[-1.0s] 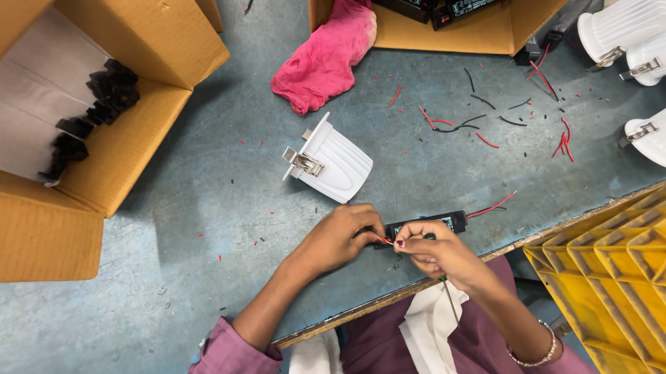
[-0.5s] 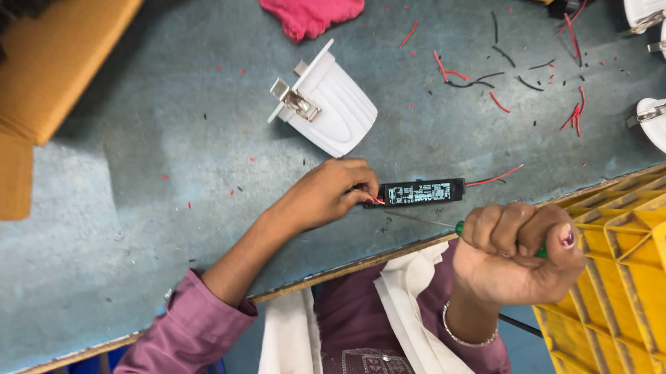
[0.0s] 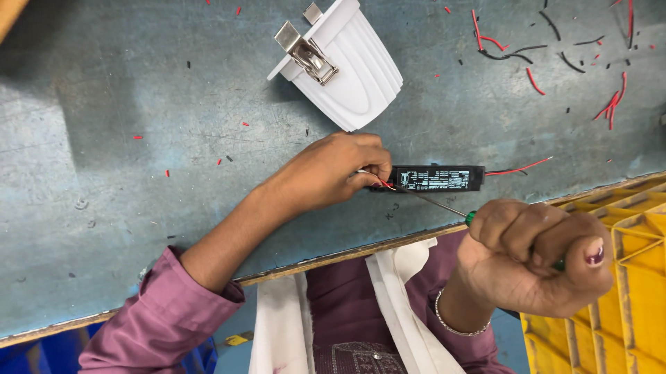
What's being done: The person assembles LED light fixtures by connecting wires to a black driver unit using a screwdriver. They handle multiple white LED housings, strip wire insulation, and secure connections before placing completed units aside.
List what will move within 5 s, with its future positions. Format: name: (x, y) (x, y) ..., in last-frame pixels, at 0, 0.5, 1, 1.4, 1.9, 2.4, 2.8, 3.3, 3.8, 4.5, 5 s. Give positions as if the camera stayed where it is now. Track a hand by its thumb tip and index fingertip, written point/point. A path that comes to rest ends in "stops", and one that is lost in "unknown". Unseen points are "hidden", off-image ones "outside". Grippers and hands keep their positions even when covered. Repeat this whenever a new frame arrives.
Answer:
green-handled screwdriver: (471, 218) (476, 221) (484, 218) (470, 214) (489, 213) (487, 212) (481, 209) (468, 209) (472, 207) (466, 205) (463, 202)
left hand: (379, 187)/(379, 178) (379, 188)/(381, 182) (380, 188)/(381, 182) (390, 190)/(385, 178) (386, 183)/(388, 179) (389, 185)/(398, 179) (389, 185)/(398, 180) (391, 188)/(397, 180) (396, 187)/(399, 180) (393, 186)/(398, 177) (382, 183)/(390, 170)
right hand: (594, 247)/(549, 261) (610, 255)/(557, 262) (643, 249)/(579, 253) (596, 223)/(564, 246) (624, 242)/(575, 249) (644, 228)/(584, 244) (642, 223)/(585, 240) (581, 205)/(561, 231) (593, 208)/(561, 226) (571, 206)/(539, 217) (554, 185)/(535, 222)

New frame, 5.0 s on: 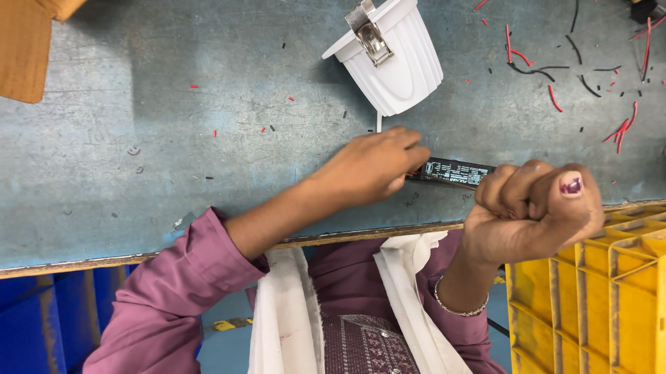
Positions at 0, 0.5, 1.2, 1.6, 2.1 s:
green-handled screwdriver: (485, 191) (554, 202) (461, 188) (492, 189) (447, 198)
left hand: (403, 175)/(412, 163) (407, 167)/(404, 162) (412, 164)/(415, 161) (418, 160)/(420, 159) (410, 165)/(412, 162)
right hand: (574, 178)/(549, 216) (561, 157)/(555, 188) (429, 175)/(432, 178) (458, 173)/(459, 173) (423, 176)/(430, 176)

